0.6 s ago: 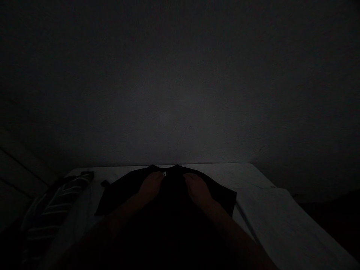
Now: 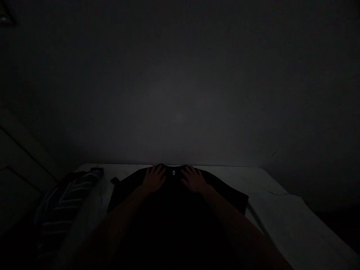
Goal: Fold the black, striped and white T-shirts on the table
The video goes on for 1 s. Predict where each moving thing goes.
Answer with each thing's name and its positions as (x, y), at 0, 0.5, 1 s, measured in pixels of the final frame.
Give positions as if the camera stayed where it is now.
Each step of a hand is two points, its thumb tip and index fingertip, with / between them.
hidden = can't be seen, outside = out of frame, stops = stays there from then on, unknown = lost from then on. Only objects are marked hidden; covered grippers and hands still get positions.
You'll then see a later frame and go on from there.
left hand: (164, 177)/(165, 169) (160, 194)/(162, 182) (155, 244)/(158, 222)
right hand: (181, 180)/(182, 170) (176, 187)/(178, 172) (219, 260)/(219, 232)

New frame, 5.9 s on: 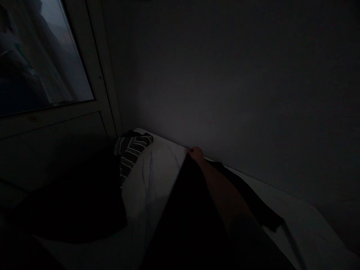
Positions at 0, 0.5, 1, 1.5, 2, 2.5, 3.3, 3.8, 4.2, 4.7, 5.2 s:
black T-shirt: (194, 218) (196, 219) (198, 206) (198, 209) (201, 214) (202, 216) (204, 219) (204, 221) (200, 264) stops
right hand: (187, 150)/(189, 152) (203, 158)/(204, 159) (202, 168)/(207, 167) (205, 172)/(208, 171) (209, 181)/(211, 175) (206, 188)/(208, 185) (201, 195)/(196, 188) (201, 189)/(199, 188) (187, 195)/(192, 181) stops

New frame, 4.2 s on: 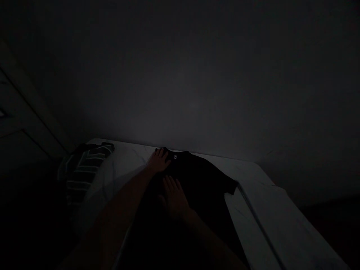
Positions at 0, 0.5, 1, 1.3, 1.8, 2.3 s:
left hand: (171, 161)/(167, 153) (150, 195)/(154, 183) outside outside outside (129, 246)/(132, 231)
right hand: (158, 196)/(162, 180) (158, 195)/(162, 180) (160, 195)/(164, 180) (156, 202)/(158, 184) (127, 240)/(131, 209) (211, 176)/(213, 170)

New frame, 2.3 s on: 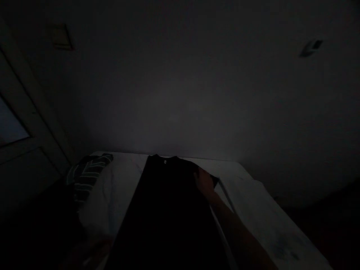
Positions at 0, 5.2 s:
black T-shirt: (168, 214) (158, 238)
left hand: (124, 226)/(127, 217) (180, 212)/(186, 205)
right hand: (195, 174)/(197, 169) outside

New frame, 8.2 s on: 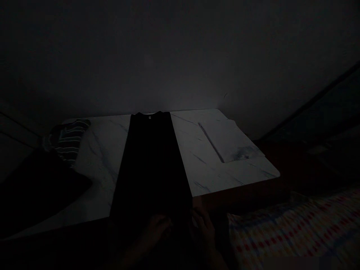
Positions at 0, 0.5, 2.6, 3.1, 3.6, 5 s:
black T-shirt: (152, 176) (150, 159) (150, 159) (150, 159) (150, 159) (151, 145)
left hand: (174, 221)/(170, 230) (178, 180)/(180, 167) (171, 116)/(171, 112) (178, 149)/(179, 139) (180, 191)/(190, 181) (149, 125)/(152, 122)
right hand: (194, 219)/(191, 211) (173, 198)/(176, 179) unknown

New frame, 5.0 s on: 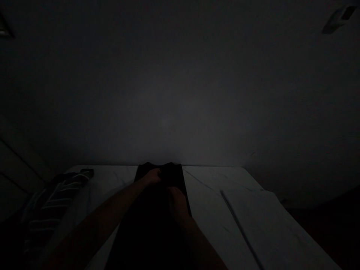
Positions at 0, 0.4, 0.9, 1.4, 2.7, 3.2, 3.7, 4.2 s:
black T-shirt: (156, 221) (155, 225) (155, 227) (154, 228) (157, 223) (157, 232) stops
left hand: (159, 182)/(162, 177) (158, 180)/(161, 176) (157, 181)/(160, 178) (157, 182)/(160, 177) (173, 194)/(173, 182) (167, 198)/(168, 185) (169, 204)/(170, 202) (169, 212)/(174, 199)
right hand: (171, 194)/(165, 191) (173, 191)/(168, 190) (167, 198)/(161, 193) (169, 198)/(164, 193) (176, 178)/(172, 172) (170, 179)/(172, 171) (180, 193)/(174, 190) (175, 193)/(173, 183)

